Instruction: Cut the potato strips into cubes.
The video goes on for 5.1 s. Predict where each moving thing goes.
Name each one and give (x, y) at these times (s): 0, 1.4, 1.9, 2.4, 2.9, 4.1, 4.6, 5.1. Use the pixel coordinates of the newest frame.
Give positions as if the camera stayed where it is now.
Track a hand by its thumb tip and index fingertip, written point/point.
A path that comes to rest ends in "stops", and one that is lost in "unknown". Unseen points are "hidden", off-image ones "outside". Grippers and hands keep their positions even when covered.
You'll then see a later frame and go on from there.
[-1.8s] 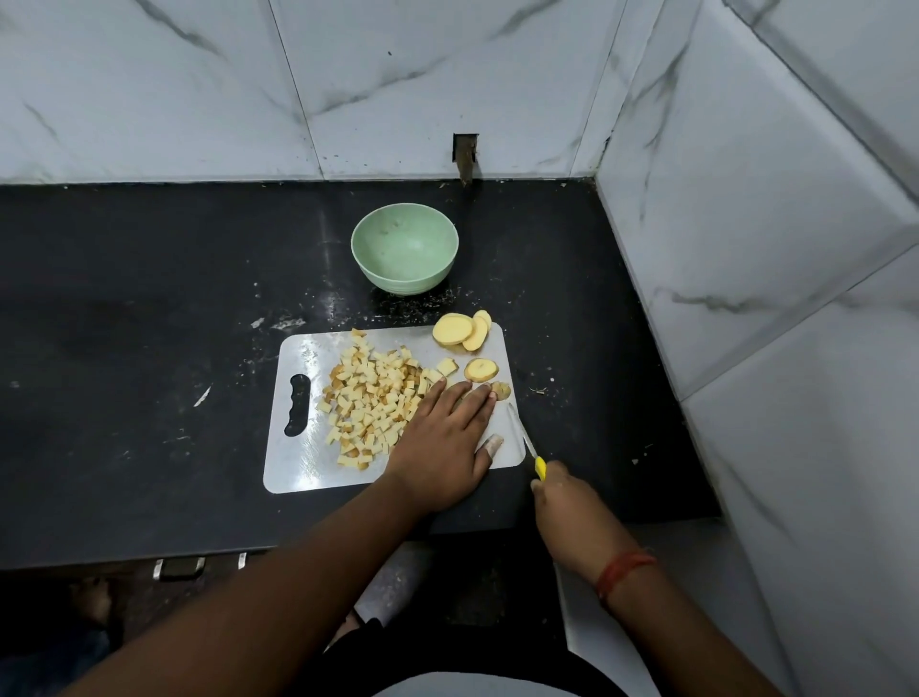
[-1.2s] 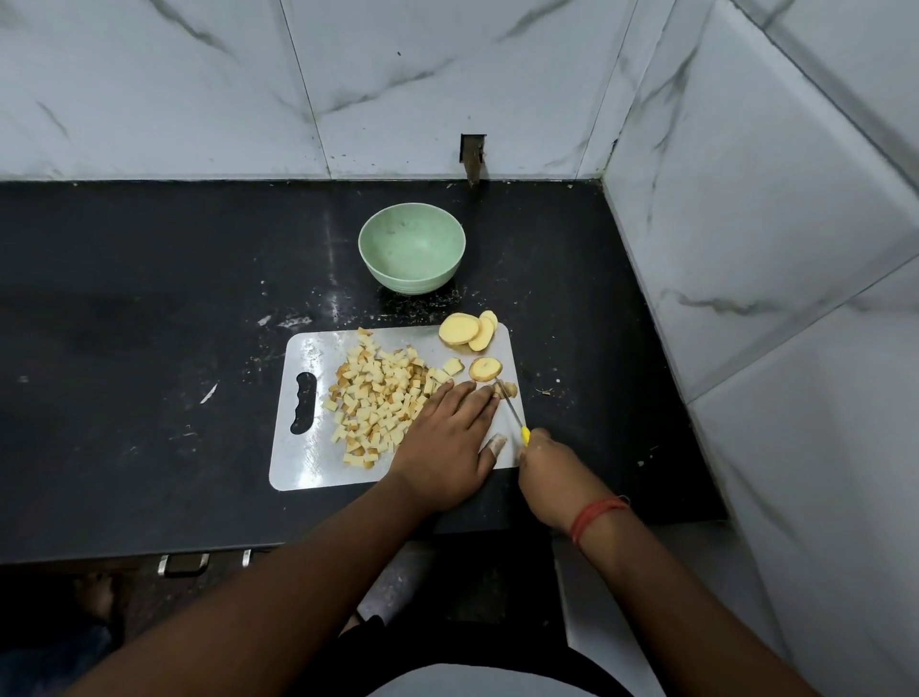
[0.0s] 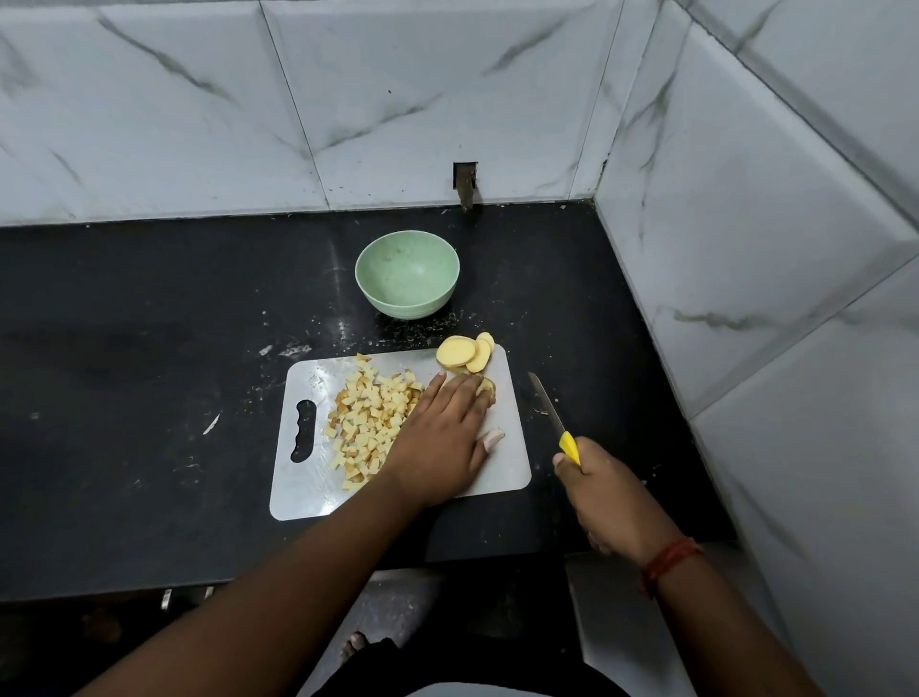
yellow-handled knife: (556, 420) (517, 423) (511, 425) (504, 359) (477, 368) (509, 418) (512, 420) (502, 418)
left hand: (492, 428)/(479, 391) (492, 436)/(488, 405) (493, 436)/(485, 404) (497, 459)/(490, 433) (483, 441)/(471, 401) (495, 437)/(484, 394) (492, 440)/(481, 394) (487, 434)/(482, 392)
right hand: (555, 452)/(565, 473) (525, 452)/(531, 456) (525, 467)/(526, 461) (495, 398)/(514, 391) (495, 405)/(487, 391) (531, 466)/(530, 440) (521, 452)/(528, 452) (516, 469)/(526, 438)

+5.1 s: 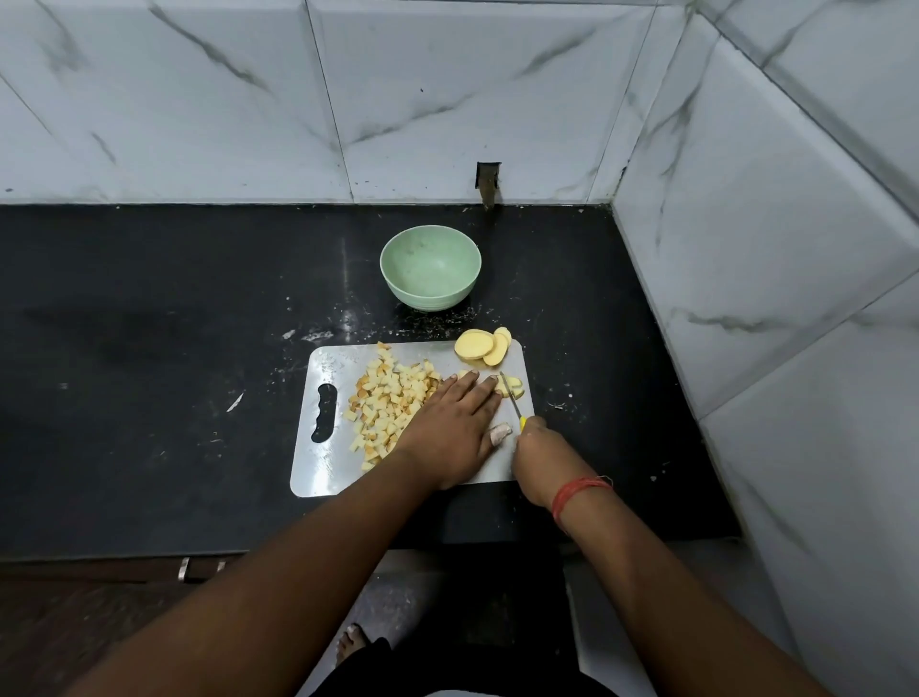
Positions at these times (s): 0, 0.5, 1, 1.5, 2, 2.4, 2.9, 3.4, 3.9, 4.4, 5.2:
yellow-handled knife: (517, 410) (538, 445) (570, 408) (554, 405) (544, 411) (569, 395) (552, 405) (541, 414) (530, 409) (554, 452) (532, 440)
large oval potato slice: (474, 343) (474, 343) (474, 343) (480, 340) (449, 324) (518, 392) stops
left hand: (503, 424)/(498, 384) (507, 425)/(495, 388) (512, 429)/(498, 390) (499, 360)/(493, 342) (466, 333)/(454, 336) (533, 420)/(524, 409) (513, 459)/(508, 426) (517, 440)/(499, 403) (515, 445)/(509, 414) (509, 445)/(507, 410) (501, 443)/(502, 410)
right hand: (530, 459)/(539, 430) (551, 478)/(553, 474) (570, 435)/(574, 458) (555, 433)/(557, 452) (545, 437)/(549, 454) (564, 421)/(569, 439) (550, 433)/(556, 448) (544, 439)/(550, 449) (537, 442)/(539, 434) (563, 488)/(568, 488) (550, 488)/(551, 471)

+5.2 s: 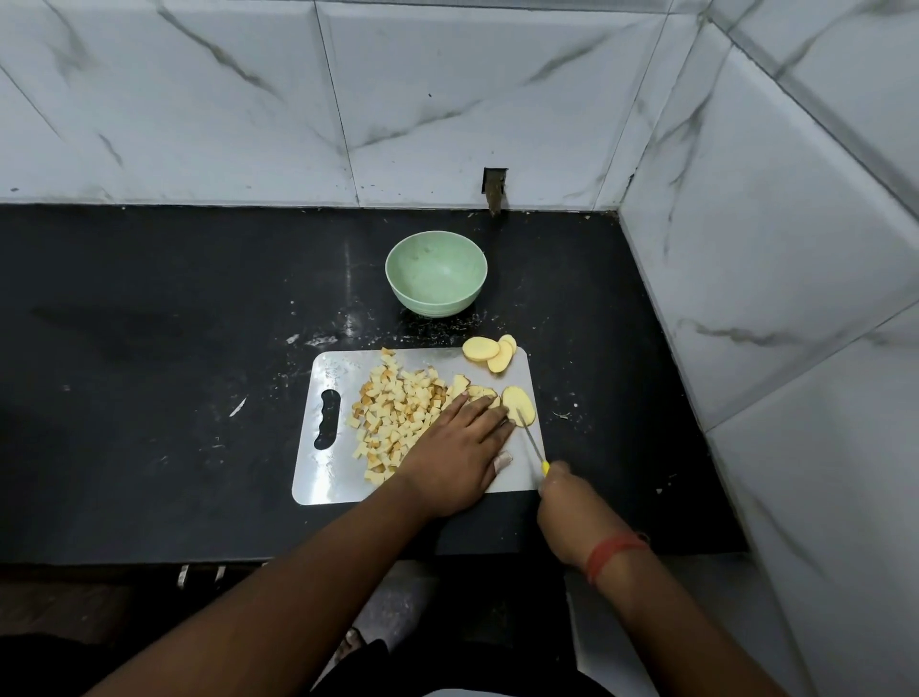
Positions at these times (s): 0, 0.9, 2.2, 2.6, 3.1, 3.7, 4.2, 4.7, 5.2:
yellow-handled knife: (537, 450) (508, 373) (554, 393) (540, 421) (539, 423) (535, 446) (524, 419) (534, 453) (582, 417)
left hand: (506, 453)/(507, 418) (502, 447)/(492, 407) (521, 453)/(515, 406) (518, 445)/(515, 406) (517, 449)/(513, 402) (517, 448)/(512, 405) (510, 445)/(504, 407) (511, 442)/(504, 406) (543, 440)/(539, 402)
right hand: (555, 499)/(555, 481) (523, 412)/(524, 388) (553, 415)/(560, 416) (554, 460)/(556, 439) (548, 458)/(549, 453) (551, 493)/(548, 472) (544, 461)/(545, 436) (544, 491)/(544, 482) (578, 447)/(583, 465)

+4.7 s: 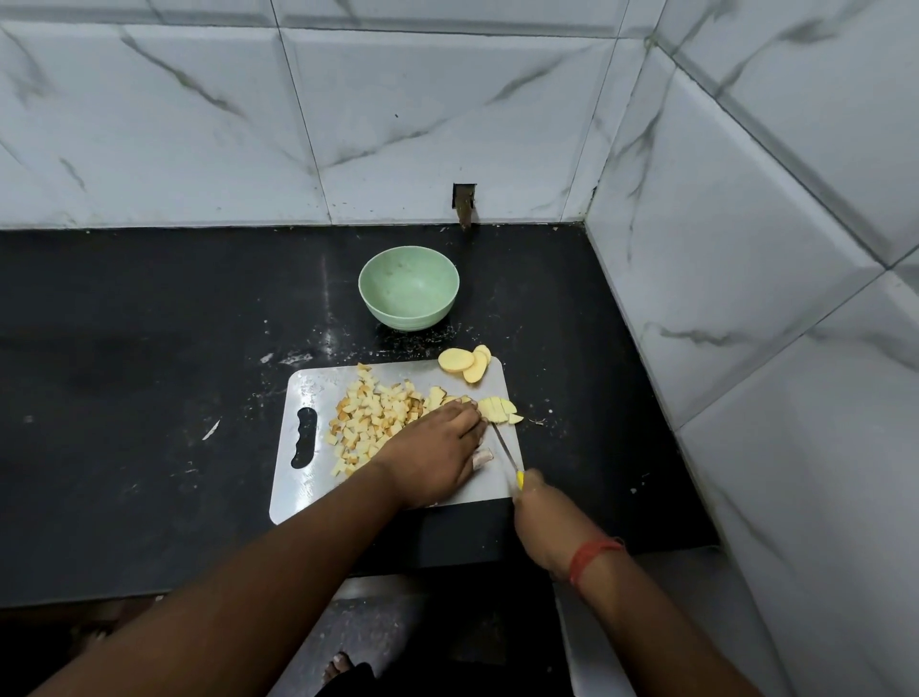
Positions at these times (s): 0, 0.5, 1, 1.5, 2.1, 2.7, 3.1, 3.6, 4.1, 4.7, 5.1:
yellow-handled knife: (511, 460) (555, 421) (548, 415) (549, 418) (548, 409) (507, 418) (515, 456) (498, 417) (514, 465) (489, 373) (481, 377)
oval potato slice: (455, 359) (455, 359) (455, 359) (466, 358) (489, 404) (491, 408) (489, 409) (488, 409) (489, 409) (487, 406) (495, 410)
left hand: (488, 450)/(481, 415) (520, 446)/(515, 409) (483, 424)/(468, 409) (479, 372)/(470, 359) (501, 422)/(495, 410) (490, 451)/(488, 415) (492, 450)/(491, 411) (485, 451)/(482, 425) (482, 450)/(484, 420) (447, 423)/(447, 407) (470, 451)/(472, 421)
right hand: (522, 497)/(522, 487) (552, 451)/(558, 468) (547, 445)/(551, 458) (546, 447)/(552, 462) (543, 437)/(542, 447) (515, 449)/(519, 437) (532, 504)/(527, 493) (509, 451)/(511, 441) (517, 532)/(521, 554) (480, 415)/(503, 399) (507, 421)/(498, 409)

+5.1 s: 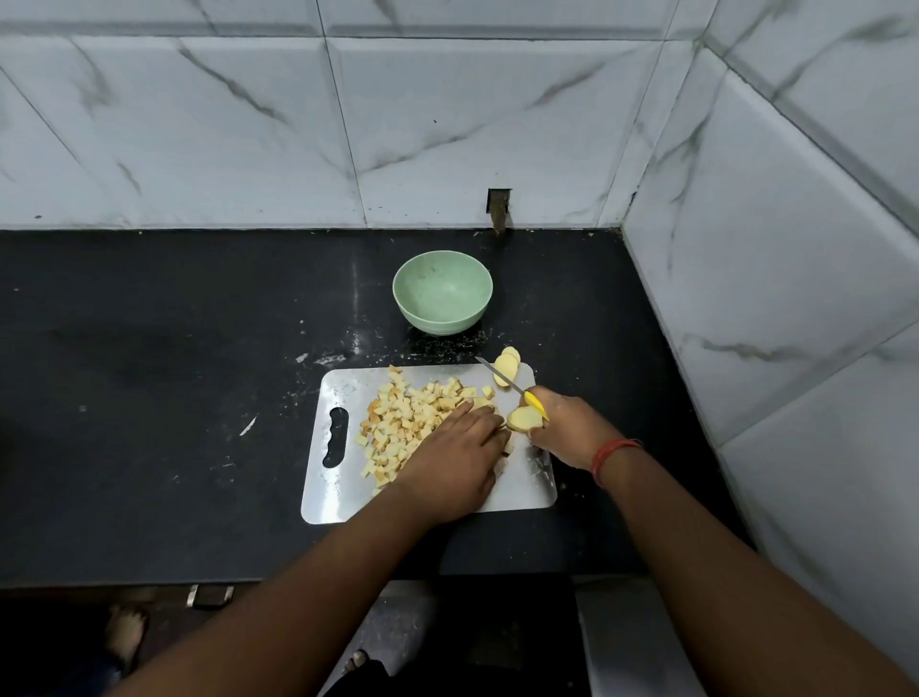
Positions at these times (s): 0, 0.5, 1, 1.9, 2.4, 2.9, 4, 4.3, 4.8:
yellow-handled knife: (513, 385) (532, 384) (536, 387) (539, 432) (549, 446) (535, 447) (593, 428) (602, 432) (601, 428)
left hand: (499, 460)/(501, 429) (518, 454)/(515, 416) (515, 452)/(515, 413) (527, 462)/(524, 419) (519, 465)/(515, 421) (520, 464)/(508, 426) (529, 450)/(508, 405) (536, 383)/(519, 365) (525, 394)/(504, 384)
right hand: (538, 430)/(529, 418) (542, 427)/(529, 407) (539, 426)/(543, 412) (559, 478)/(561, 446) (559, 484)/(562, 479) (547, 487)/(548, 473) (591, 464)/(599, 480) (596, 469)/(608, 488) (597, 466)/(608, 482)

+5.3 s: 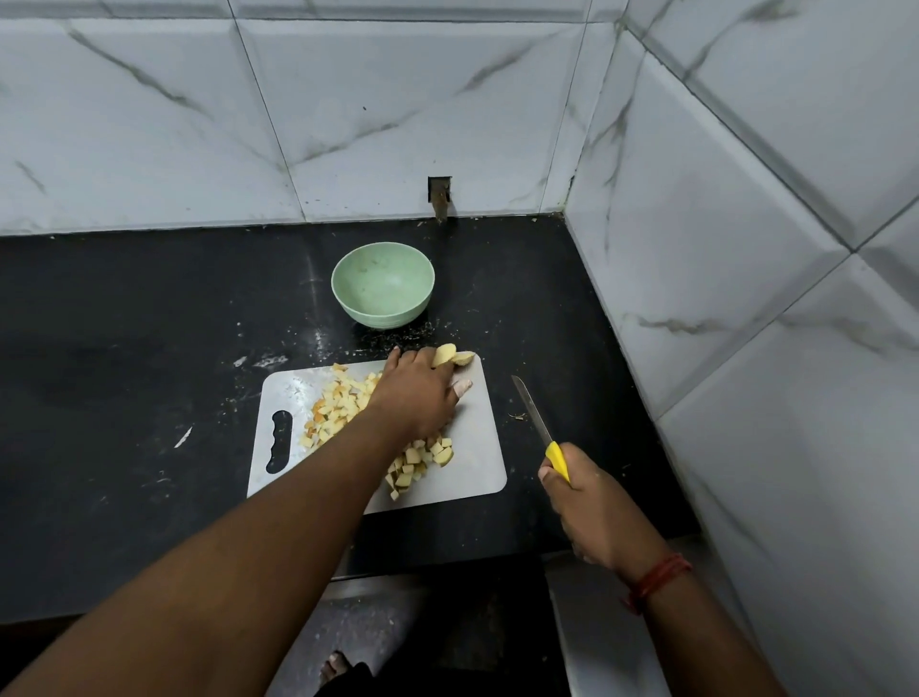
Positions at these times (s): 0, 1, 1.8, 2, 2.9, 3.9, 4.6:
yellow-handled knife: (541, 428) (500, 430) (501, 462) (501, 469) (482, 454) (457, 380) (473, 379)
narrow oval potato slice: (444, 355) (469, 418) (469, 415) stops
left hand: (462, 379)/(447, 360) (468, 457)/(466, 429) (467, 450)/(469, 418) (468, 451)/(468, 414) (467, 457)/(462, 417) (442, 446)/(445, 423) (461, 448)/(459, 416)
right hand: (540, 466)/(546, 480) (504, 455)/(511, 458) unknown

